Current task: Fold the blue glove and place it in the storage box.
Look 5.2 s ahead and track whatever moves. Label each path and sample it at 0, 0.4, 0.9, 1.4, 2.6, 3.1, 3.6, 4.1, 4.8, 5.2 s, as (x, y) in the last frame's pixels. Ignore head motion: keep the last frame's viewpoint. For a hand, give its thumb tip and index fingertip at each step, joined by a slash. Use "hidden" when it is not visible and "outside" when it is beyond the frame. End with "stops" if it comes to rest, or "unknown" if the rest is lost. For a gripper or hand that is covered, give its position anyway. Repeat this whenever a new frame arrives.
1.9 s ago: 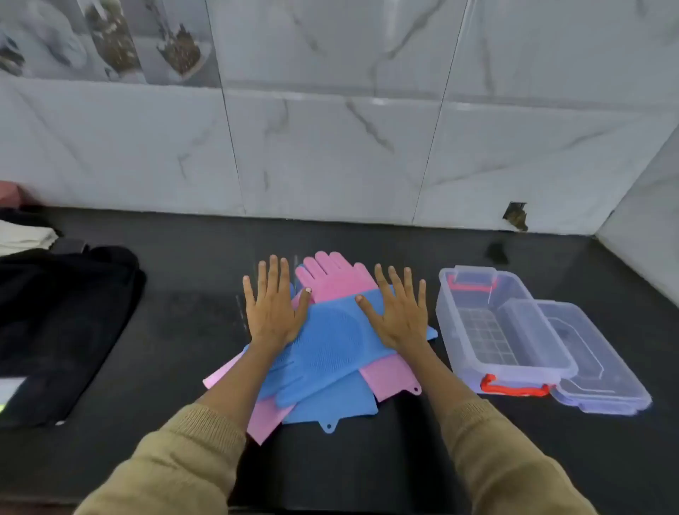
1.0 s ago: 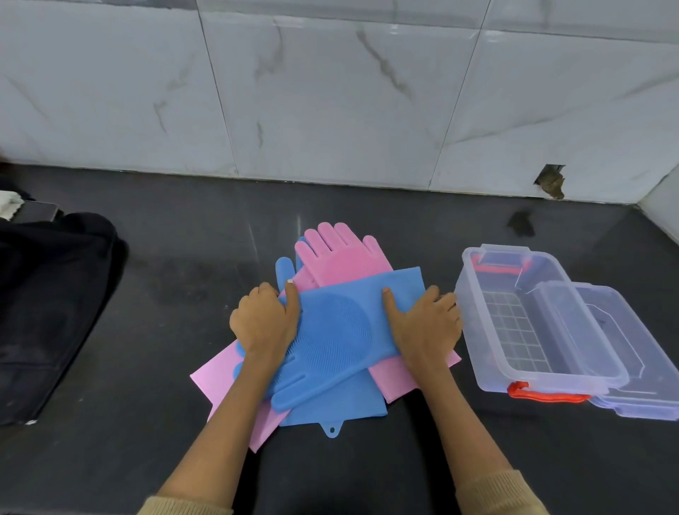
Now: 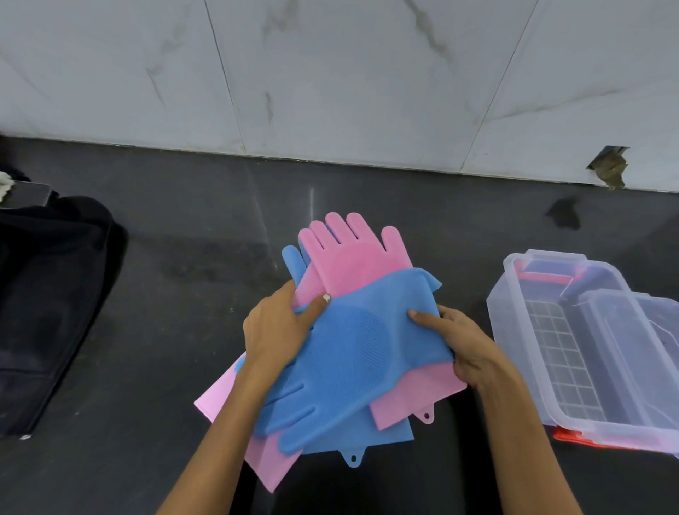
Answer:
blue silicone glove: (352, 348) (343, 350) (244, 358) (135, 361) (117, 380) (303, 354) (330, 368) (326, 368) (311, 355) (311, 355)
blue silicone glove: (355, 433) (355, 433) (258, 440) (148, 447) (154, 416) stops
pink silicone glove: (359, 263) (352, 263) (251, 266) (136, 272) (189, 309) stops
pink silicone glove: (260, 441) (262, 452) (160, 490) outside (20, 452) (20, 452) (20, 452) (20, 452) (20, 452) (70, 413)
left hand: (323, 290)/(298, 309) (329, 309)/(312, 300) (222, 324)/(215, 309) (105, 341)/(94, 341) (141, 378)/(131, 381) (263, 342)/(246, 300) (292, 318)/(296, 297) (289, 313)/(287, 312) (39, 368)/(41, 353) (5, 406)/(31, 412)
right hand: (405, 314)/(399, 310) (398, 307)/(394, 283) (300, 305)/(300, 280) (186, 303)/(199, 282) (157, 309)/(165, 303) (330, 300)/(339, 310) (372, 348)/(380, 362) (365, 343)/(373, 354) (215, 326)/(226, 329) (75, 332)/(103, 352)

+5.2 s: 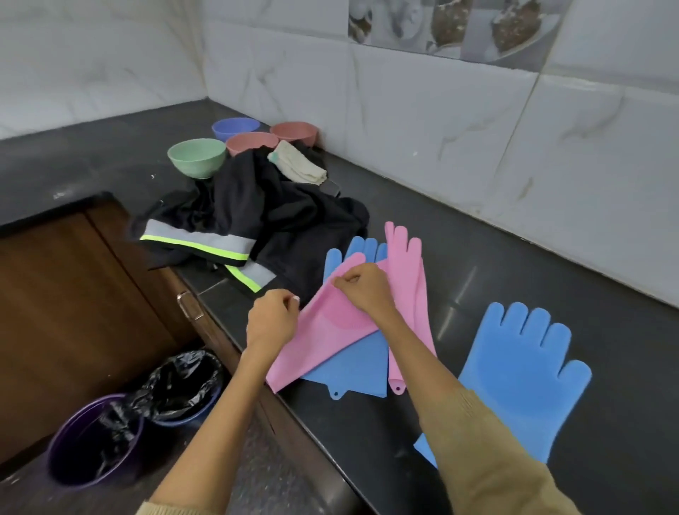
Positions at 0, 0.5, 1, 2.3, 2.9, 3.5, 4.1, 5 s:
blue silicone glove: (515, 388) (515, 388) (515, 388) (515, 388) (515, 388) (515, 388) (515, 388) (505, 407)
blue silicone glove: (355, 363) (365, 366) (371, 353) (623, 487) (605, 485) (631, 509) (629, 510) outside
pink silicone glove: (327, 324) (346, 339) stops
left hand: (291, 299)/(295, 310) (309, 308)/(311, 336) (331, 317)/(329, 327) (603, 489)/(582, 506) (558, 459)/(546, 471) (581, 483)/(559, 486) (582, 478)/(553, 481) (472, 340)/(467, 343)
right hand: (339, 279)/(347, 300) (327, 262)/(337, 261) (355, 249)/(368, 258) (622, 374)/(618, 384) (665, 447)/(661, 460) outside outside (560, 392)/(557, 399)

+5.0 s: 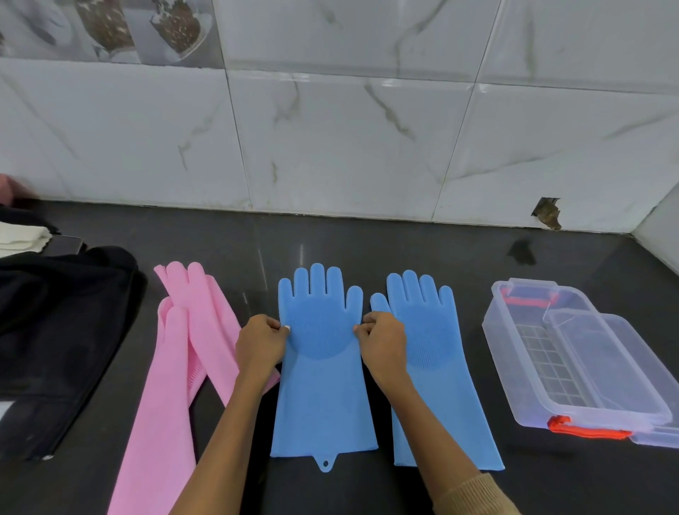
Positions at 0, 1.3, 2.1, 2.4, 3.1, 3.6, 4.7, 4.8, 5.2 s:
blue silicone glove: (323, 366) (432, 374) (430, 379) (376, 376) (363, 378) (362, 376) (364, 354) (366, 348) (362, 324)
left hand: (286, 324)/(284, 329) (387, 328)/(380, 316) (388, 344)/(383, 357) (340, 334)/(338, 351) (323, 349)/(315, 355) (322, 355)/(326, 348) (320, 384)/(313, 376) (328, 370)/(315, 369) (312, 325)/(308, 336)
right hand: (360, 323)/(361, 329) (464, 335)/(470, 326) (454, 345)/(459, 350) (406, 343)/(410, 345) (395, 343)/(402, 346) (399, 343)/(397, 347) (398, 362)/(392, 356) (399, 361)/(393, 354) (402, 333)/(401, 340)

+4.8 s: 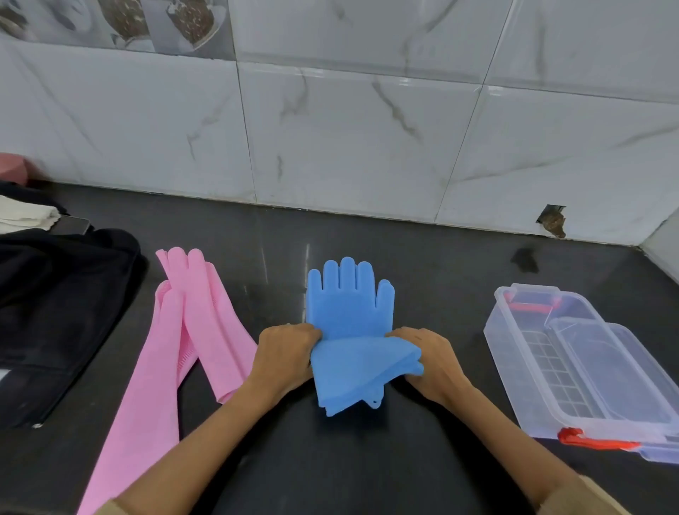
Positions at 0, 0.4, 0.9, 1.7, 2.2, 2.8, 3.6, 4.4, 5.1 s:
blue silicone glove: (355, 340) (355, 314) (352, 294) (344, 292) (341, 297) (335, 364) hidden outside (585, 337)
left hand: (318, 361)/(305, 359) (306, 317)/(301, 327) (304, 307)/(307, 325) (312, 309)/(306, 287) (317, 302)/(308, 312) (322, 331)/(295, 314) (497, 315)/(465, 272) (542, 337)/(543, 290) (536, 340)/(538, 306)
right hand: (389, 357)/(384, 351) (396, 330)/(394, 337) (386, 312)/(394, 325) (380, 306)/(391, 307) (378, 304)/(381, 315) (386, 336)/(387, 347) (601, 332)/(606, 304) (619, 355)/(623, 314) (536, 376)/(542, 322)

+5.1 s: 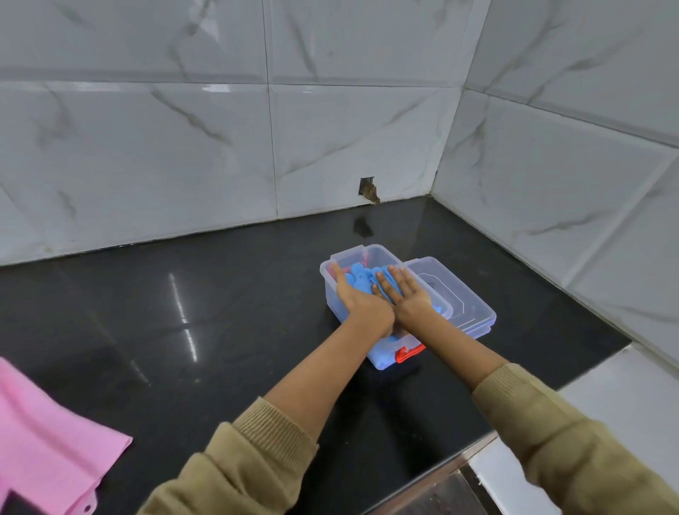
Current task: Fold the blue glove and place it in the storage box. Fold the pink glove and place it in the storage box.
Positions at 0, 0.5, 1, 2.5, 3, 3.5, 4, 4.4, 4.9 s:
blue silicone glove: (369, 289) (369, 285) (382, 311) stops
pink silicone glove: (53, 441) (53, 441) (53, 441) outside (98, 384) (188, 377) (230, 338) (154, 420) (129, 428)
left hand: (373, 294)/(369, 266) (385, 303)/(368, 283) (266, 302)/(251, 276) (70, 474)/(15, 469) (159, 400)/(165, 423) (264, 382)/(256, 415) (256, 375)/(268, 384) (154, 461)/(168, 485) (86, 512)/outside
right hand: (385, 320)/(377, 276) (377, 312)/(366, 280) (313, 271)/(309, 262) outside/(1, 413) (145, 332)/(149, 334) (209, 326)/(221, 323) (230, 275)/(228, 273) (125, 367)/(129, 373) (87, 404)/(97, 411)

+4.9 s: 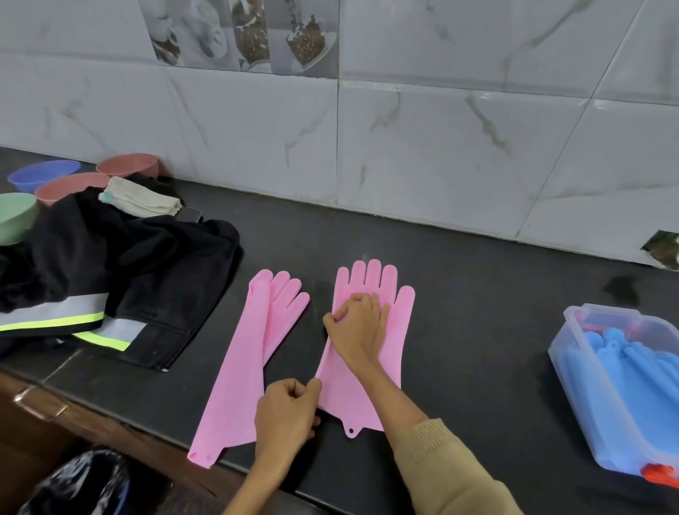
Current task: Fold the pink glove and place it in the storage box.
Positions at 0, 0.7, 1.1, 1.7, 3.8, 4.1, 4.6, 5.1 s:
pink silicone glove: (244, 361) (242, 349) (233, 358) (274, 357) (359, 352) (363, 350) (376, 352) (462, 379)
left hand: (315, 382)/(311, 408) (253, 385)/(246, 370) (199, 376)/(204, 364) (215, 397)/(238, 363) (330, 314)/(318, 310) (351, 318)/(339, 313) (374, 314)/(381, 288) (441, 345)/(457, 295)
right hand: (330, 314)/(333, 323) (289, 308)/(305, 322) (282, 295)/(285, 304) (322, 264)/(324, 275) (431, 328)/(424, 330) (395, 323)/(403, 332) (405, 314)/(400, 294) (490, 351)/(489, 324)

